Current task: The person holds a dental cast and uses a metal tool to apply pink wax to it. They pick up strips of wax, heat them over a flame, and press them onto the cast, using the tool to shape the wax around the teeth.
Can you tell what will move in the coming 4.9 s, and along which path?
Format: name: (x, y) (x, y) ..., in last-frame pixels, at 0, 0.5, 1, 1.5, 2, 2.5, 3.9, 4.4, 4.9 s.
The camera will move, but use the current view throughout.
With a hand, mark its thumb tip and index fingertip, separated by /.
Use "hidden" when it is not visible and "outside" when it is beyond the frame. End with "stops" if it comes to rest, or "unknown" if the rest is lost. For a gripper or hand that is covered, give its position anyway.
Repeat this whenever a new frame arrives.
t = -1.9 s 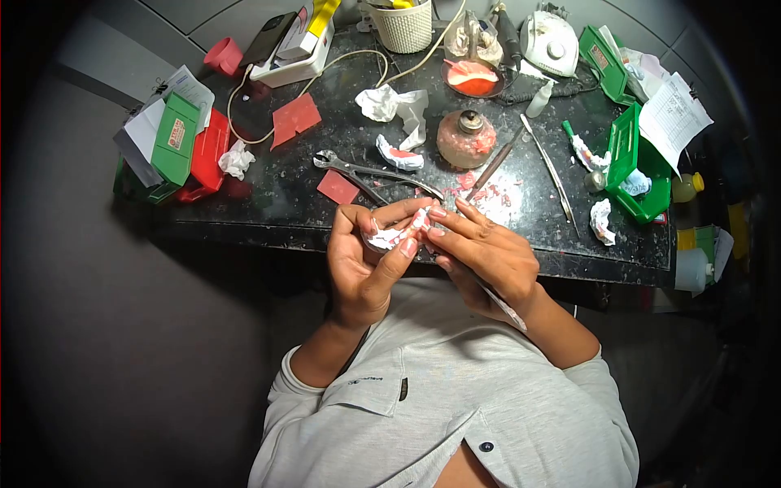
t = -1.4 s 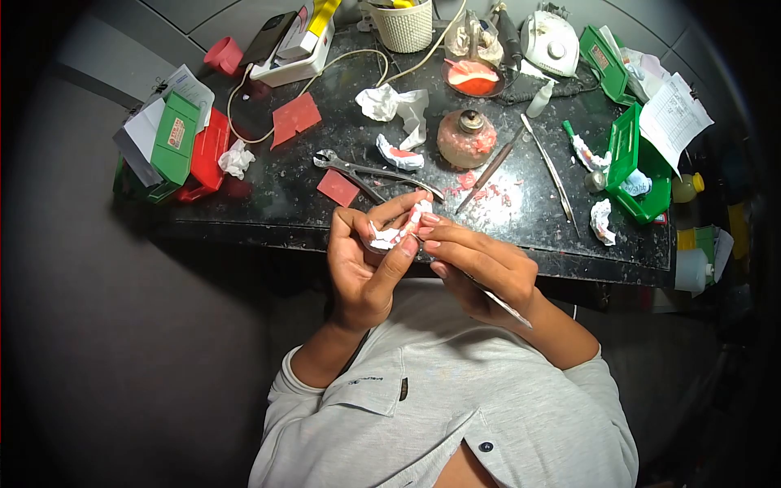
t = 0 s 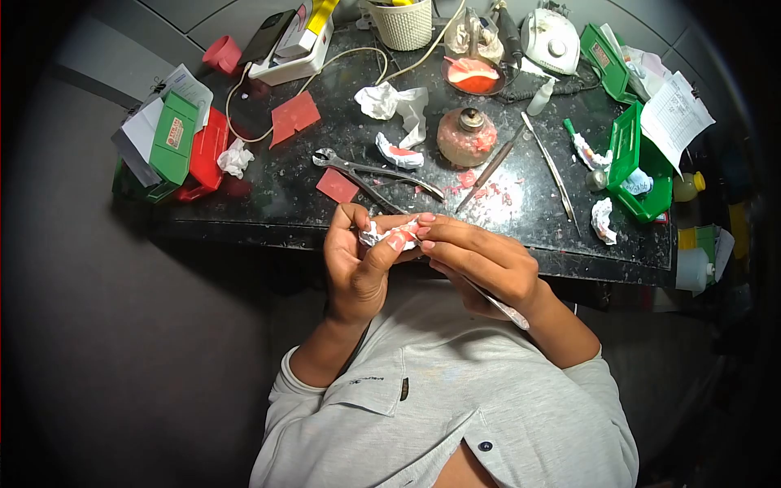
white dental cast with pink wax and teeth: (393, 235) (394, 237) (395, 240) (400, 238) (404, 243) (410, 242) (421, 260) (423, 240) (429, 245)
flat steel wax carver: (476, 288) (473, 285) (477, 280) (495, 259) (479, 250) (478, 248) (481, 257) (479, 255) (471, 258)
left hand: (394, 230)/(367, 219) (391, 232)/(367, 216) (401, 235)/(370, 220) (404, 238)/(373, 218) (419, 252)/(387, 224) (421, 250)/(391, 220) (410, 231)/(427, 212) (399, 218)/(438, 227) (411, 231)/(431, 239)
right hand: (436, 262)/(431, 239) (437, 263)/(430, 236) (441, 250)/(434, 236) (458, 231)/(453, 206) (438, 245)/(439, 218) (441, 248)/(439, 223) (447, 265)/(439, 235) (446, 257)/(443, 228) (442, 263)/(436, 233)

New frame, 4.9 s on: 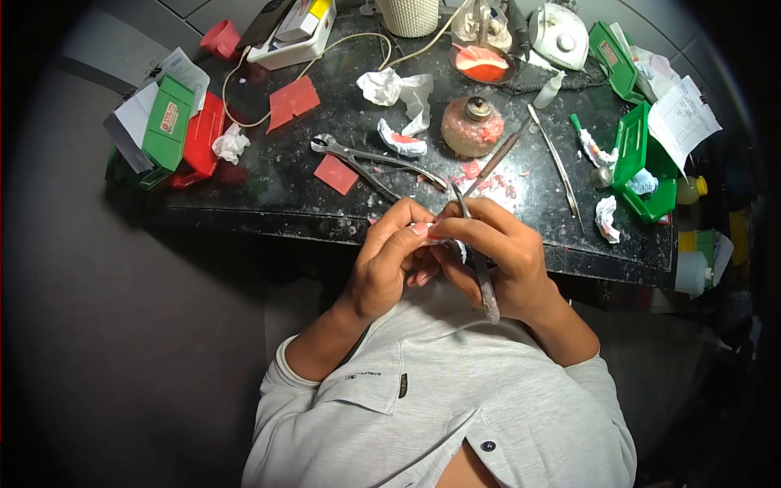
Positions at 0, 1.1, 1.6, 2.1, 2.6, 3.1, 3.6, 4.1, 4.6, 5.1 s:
white dental cast with pink wax and teeth: (432, 237) (423, 234) (420, 228) (419, 227) (390, 182) (399, 103) (371, 71) (372, 68) (382, 72) (387, 77)
flat steel wax carver: (476, 251) (469, 256) (469, 253) (462, 255) (564, 182) (571, 176) (582, 167) stops
wooden-handled wax knife: (498, 156) (498, 156) (498, 156) (498, 156) (498, 156) (493, 170) (523, 145) (599, 84) (587, 94) (577, 91)
left hand: (413, 221)/(434, 230) (411, 220)/(432, 229) (406, 224)/(442, 213) (410, 223)/(434, 211) (366, 171)/(393, 157) (376, 69)/(407, 78) (347, 46)/(384, 49) (346, 49)/(385, 45) (358, 57)/(395, 54) (358, 57)/(398, 53)
right hand: (445, 255)/(441, 224) (450, 257)/(436, 226) (449, 254)/(439, 223) (443, 252)/(437, 224) (569, 167)/(562, 154) (524, 163)/(514, 151) (556, 147)/(542, 122) (584, 91)/(585, 72) (564, 99)/(565, 81) (576, 91)/(571, 80)

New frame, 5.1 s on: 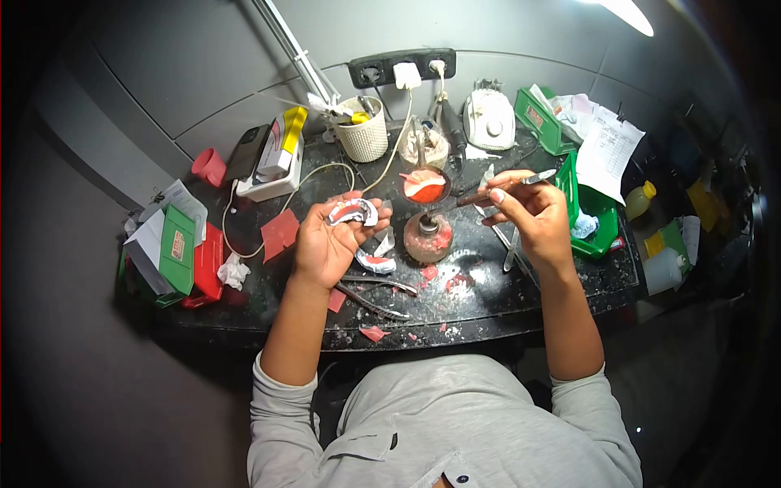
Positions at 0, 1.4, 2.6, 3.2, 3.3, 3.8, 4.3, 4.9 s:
white dental cast with pink wax and teeth: (354, 212) (367, 225) (385, 244) (390, 241) (390, 242) (392, 242) (347, 222) (362, 229)
wooden-handled wax knife: (493, 193) (493, 196) (436, 251) (428, 258) (428, 258) (443, 257) (543, 193) (498, 189)
left hand: (330, 198)/(359, 190) (343, 203)/(370, 203) (366, 220)/(400, 223) (378, 226)/(403, 225) (380, 228)/(403, 226) (386, 231)/(406, 230) (324, 210)/(343, 203) (340, 215)/(358, 210)
right hand: (495, 189)/(491, 180) (506, 184)/(496, 182) (443, 252)/(422, 229) (430, 265)/(401, 239) (430, 265)/(401, 239) (426, 274)/(406, 239) (523, 186)/(514, 165) (499, 186)/(500, 175)

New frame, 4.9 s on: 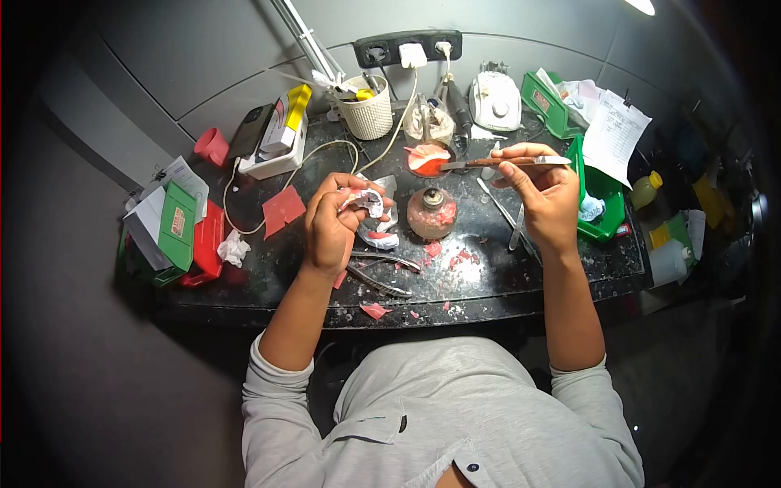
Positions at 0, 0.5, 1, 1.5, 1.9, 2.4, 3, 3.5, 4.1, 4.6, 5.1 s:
white dental cast with pink wax and teeth: (365, 201) (366, 202) (365, 202) (372, 210) (385, 227) (384, 230) (377, 239) (373, 236) (373, 231) (371, 221) (373, 208)
wooden-handled wax knife: (504, 161) (499, 171) (504, 167) (501, 174) (449, 206) (445, 208) (462, 200) (498, 175) (488, 186) (509, 163) (506, 159)
left hand: (343, 187)/(361, 183) (342, 186)/(362, 183) (342, 187)/(363, 181) (353, 195)/(373, 188) (373, 207)/(388, 204) (374, 209)/(390, 204) (371, 217)/(385, 201) (368, 205)/(377, 204) (359, 192)/(377, 205) (345, 189)/(372, 200) (343, 184)/(385, 183)
right hand: (505, 160)/(506, 149) (504, 166)/(505, 155) (509, 164)/(511, 154) (502, 175)/(506, 160) (458, 213)/(458, 193) (454, 215)/(455, 194) (469, 199)/(470, 184) (498, 170)/(499, 160) (494, 180)/(494, 169) (516, 161)/(520, 148) (514, 160)/(516, 147)

